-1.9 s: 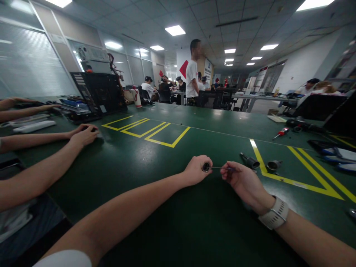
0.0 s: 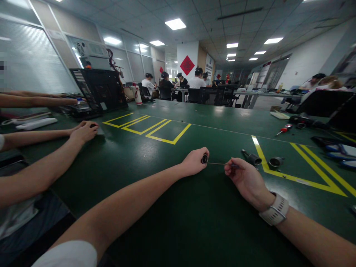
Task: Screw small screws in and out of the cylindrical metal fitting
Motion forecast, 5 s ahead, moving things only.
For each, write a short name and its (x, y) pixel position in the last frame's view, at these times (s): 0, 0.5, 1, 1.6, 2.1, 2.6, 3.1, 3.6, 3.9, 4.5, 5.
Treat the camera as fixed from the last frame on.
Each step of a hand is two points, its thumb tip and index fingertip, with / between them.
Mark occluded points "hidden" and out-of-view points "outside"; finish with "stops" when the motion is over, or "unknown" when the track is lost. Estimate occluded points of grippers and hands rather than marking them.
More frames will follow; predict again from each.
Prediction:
purple-handled screwdriver: (230, 165) (234, 166) (225, 163) (234, 168) (231, 165) (230, 165) (231, 165) (229, 166) (230, 166) (236, 167) (237, 167)
right hand: (232, 158)/(231, 162) (229, 159)/(229, 163) (216, 163)/(215, 160) (226, 161)/(222, 169) (228, 157)/(224, 165) (227, 157)/(223, 164) (229, 156)/(227, 162) (226, 157)/(223, 164) (228, 157)/(225, 164) (232, 158)/(231, 166) (233, 158)/(233, 167)

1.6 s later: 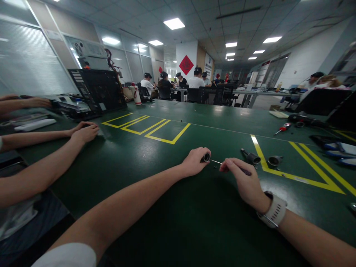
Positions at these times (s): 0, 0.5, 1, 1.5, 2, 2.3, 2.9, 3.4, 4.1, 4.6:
right hand: (225, 160)/(221, 169) (227, 156)/(223, 164) (226, 157)/(222, 163) (228, 155)/(226, 161) (226, 157)/(222, 163) (227, 157)/(224, 164) (231, 158)/(230, 165) (233, 158)/(232, 167) (226, 157)/(221, 161) (227, 156)/(223, 160)

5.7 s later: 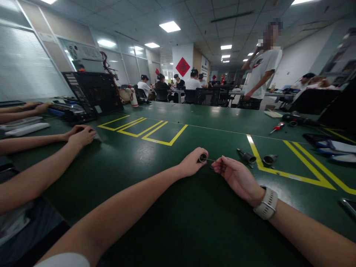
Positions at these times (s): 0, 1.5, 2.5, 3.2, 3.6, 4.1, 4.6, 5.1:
cylindrical metal fitting: (202, 158) (204, 164) (199, 154) (209, 152) (222, 177) (225, 188) (227, 195) (226, 204)
purple-handled screwdriver: (224, 165) (273, 149) (211, 168) (258, 226) (273, 214) (271, 244) (291, 246) (271, 256)
small black screw: hidden hidden hidden hidden (228, 218) (230, 219) (233, 201) hidden
left hand: (205, 163)/(208, 159) (206, 169)/(209, 165) (201, 161)/(203, 156) (215, 157)/(216, 149) (225, 187)/(225, 169) (229, 200)/(231, 178) (230, 203)/(232, 187) (230, 208)/(233, 197)
right hand: (222, 156)/(218, 161) (265, 147)/(262, 145) (207, 173)/(203, 169) (249, 230)/(233, 211) (258, 205)/(252, 219) (251, 234)/(250, 244) (287, 253)/(267, 236) (266, 249)/(251, 244)

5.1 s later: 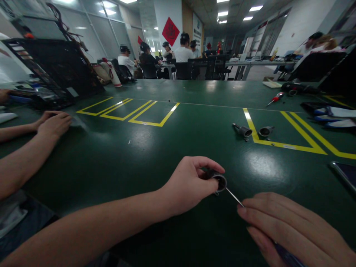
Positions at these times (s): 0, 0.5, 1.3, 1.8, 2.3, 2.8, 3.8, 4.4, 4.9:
cylindrical metal fitting: (218, 182) (215, 176) (214, 170) (219, 174) (222, 181) (221, 183) (219, 180) (215, 172) (215, 171)
purple-handled screwdriver: (264, 231) (289, 220) (270, 210) (272, 228) (258, 234) (255, 231) (264, 230) (269, 195) (262, 206)
small black screw: (217, 194) (217, 194) (227, 202) (220, 179) hidden hidden hidden hidden hidden
left hand: (222, 185)/(226, 174) (220, 179)/(223, 168) (219, 176)/(221, 162) (226, 181)/(220, 166) (226, 188)/(223, 173) (221, 185)/(225, 176) (220, 183)/(225, 177) (217, 174)/(220, 164) (218, 175)/(221, 162)
right hand: (259, 225)/(243, 221) (274, 221)/(259, 215) (245, 204)/(247, 214) (260, 224)/(247, 218) (253, 222)/(245, 234) (253, 220)/(244, 236) (253, 218)/(238, 217) (252, 188)/(248, 207) (244, 200)/(242, 212)

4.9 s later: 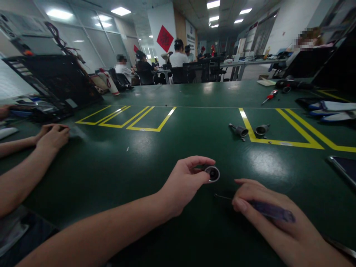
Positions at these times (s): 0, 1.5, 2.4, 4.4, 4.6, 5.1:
cylindrical metal fitting: (211, 174) (212, 181) (205, 166) (197, 119) stops
purple-handled screwdriver: (257, 207) (248, 225) (243, 228) hidden (260, 217) (263, 149)
cylindrical metal fitting: (240, 131) (240, 131) (240, 131) hidden hidden (235, 158)
left hand: (214, 177)/(217, 164) (215, 181)/(220, 173) (204, 165)/(211, 161) (256, 129)/(246, 128) (253, 133)/(245, 134) (240, 164)/(239, 158)
right hand: (239, 202)/(239, 214) (246, 217)/(232, 217) (237, 219)/(224, 219) unknown

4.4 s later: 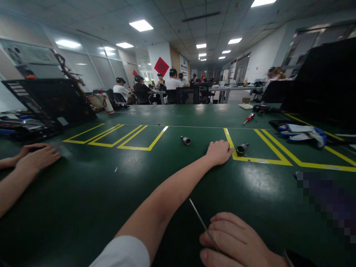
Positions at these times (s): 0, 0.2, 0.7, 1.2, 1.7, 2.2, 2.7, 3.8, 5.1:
purple-handled screwdriver: hidden (226, 232) (241, 169) (218, 200) (213, 202) (257, 195) (251, 195) (245, 218) (253, 196)
cylindrical metal fitting: hidden hidden (217, 178) (194, 168) (195, 168) (199, 173) (202, 177) (204, 179) (201, 181)
small black screw: hidden hidden hidden hidden hidden (223, 204) (223, 204) (208, 182) hidden
left hand: (236, 149)/(229, 148) (234, 154)/(229, 154) (222, 184)/(222, 178) (195, 166)/(200, 162) (194, 164)/(198, 158) (198, 170)/(201, 162) (201, 175)/(204, 166) (206, 185)/(206, 169) (204, 182)/(205, 172)

